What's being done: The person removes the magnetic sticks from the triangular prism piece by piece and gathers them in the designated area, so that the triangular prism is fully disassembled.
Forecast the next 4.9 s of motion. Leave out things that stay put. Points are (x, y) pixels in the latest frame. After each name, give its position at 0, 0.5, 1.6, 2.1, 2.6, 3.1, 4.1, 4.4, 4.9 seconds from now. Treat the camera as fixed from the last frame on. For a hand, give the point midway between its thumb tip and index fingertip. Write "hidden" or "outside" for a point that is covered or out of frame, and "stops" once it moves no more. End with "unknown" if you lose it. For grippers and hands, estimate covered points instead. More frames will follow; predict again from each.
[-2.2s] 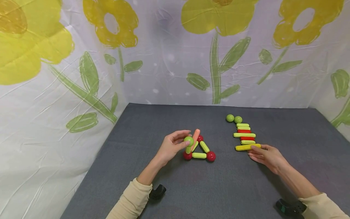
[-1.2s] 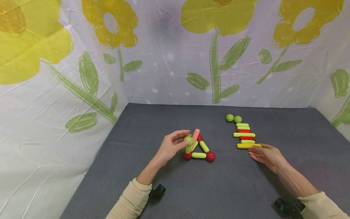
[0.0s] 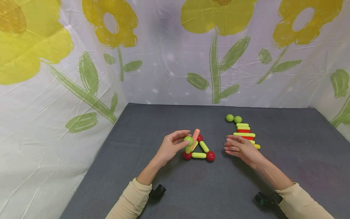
long pink magnetic stick: (195, 139) (195, 138) (197, 137) (205, 136) (217, 138) (226, 142) (244, 150) (247, 150) (249, 149)
right hand: (223, 137) (195, 135) (192, 133) (203, 131) (216, 132) (225, 136) (244, 144) (247, 148) (250, 149)

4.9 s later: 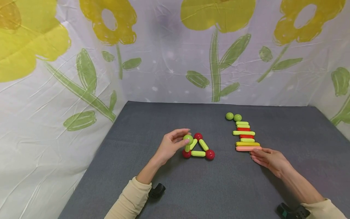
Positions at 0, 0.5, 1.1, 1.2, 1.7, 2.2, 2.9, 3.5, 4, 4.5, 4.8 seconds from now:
green magnetic ball: (188, 139) (188, 139) (188, 140) (188, 140) (188, 140) (188, 140) (188, 140) (190, 135) (204, 128) (220, 125) (231, 121)
right hand: (250, 148) (253, 146) (239, 143) (234, 143) (206, 138) (192, 132) (184, 135) (187, 130) (199, 126) (215, 122) (227, 119)

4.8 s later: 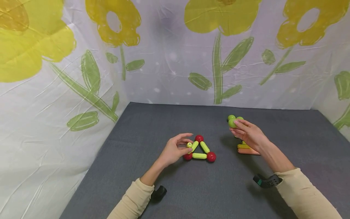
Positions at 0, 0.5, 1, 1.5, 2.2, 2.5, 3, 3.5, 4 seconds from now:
green magnetic ball: (233, 123) (247, 120) (251, 119) (252, 120) (248, 121) stops
right hand: (229, 121) (243, 117) (247, 116) (248, 116) (242, 117) (243, 117) (246, 116) (249, 113) (228, 117)

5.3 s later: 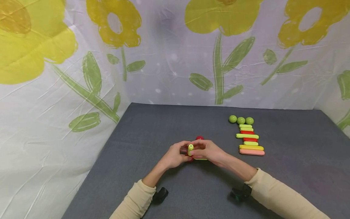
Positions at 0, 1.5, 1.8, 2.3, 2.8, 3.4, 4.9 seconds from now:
short lime magnetic stick: (190, 150) (223, 148) (234, 150) (247, 156) (253, 158) (255, 156) (255, 156)
right hand: (185, 148) (219, 143) (231, 145) (242, 152) (249, 158) (253, 157) (217, 151)

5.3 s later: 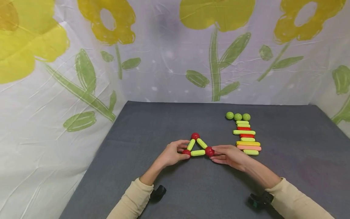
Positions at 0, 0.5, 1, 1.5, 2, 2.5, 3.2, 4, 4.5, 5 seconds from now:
red magnetic ball: (209, 151) (209, 152) (209, 151) (209, 150) (216, 142) (227, 134) (251, 121) (257, 119) (255, 118) (254, 118)
right hand: (207, 148) (202, 149) (202, 148) (203, 146) (211, 140) (223, 130) (245, 119) (254, 116) (252, 115) (250, 115)

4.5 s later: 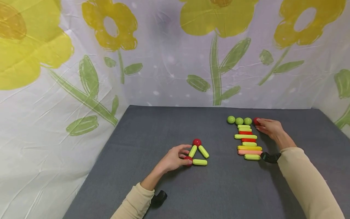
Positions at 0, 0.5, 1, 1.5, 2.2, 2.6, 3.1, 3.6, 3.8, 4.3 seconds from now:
right hand: (253, 119) (252, 119) (255, 118) (256, 117) (258, 115) (243, 122) (219, 137) (205, 142) (202, 142) (198, 145)

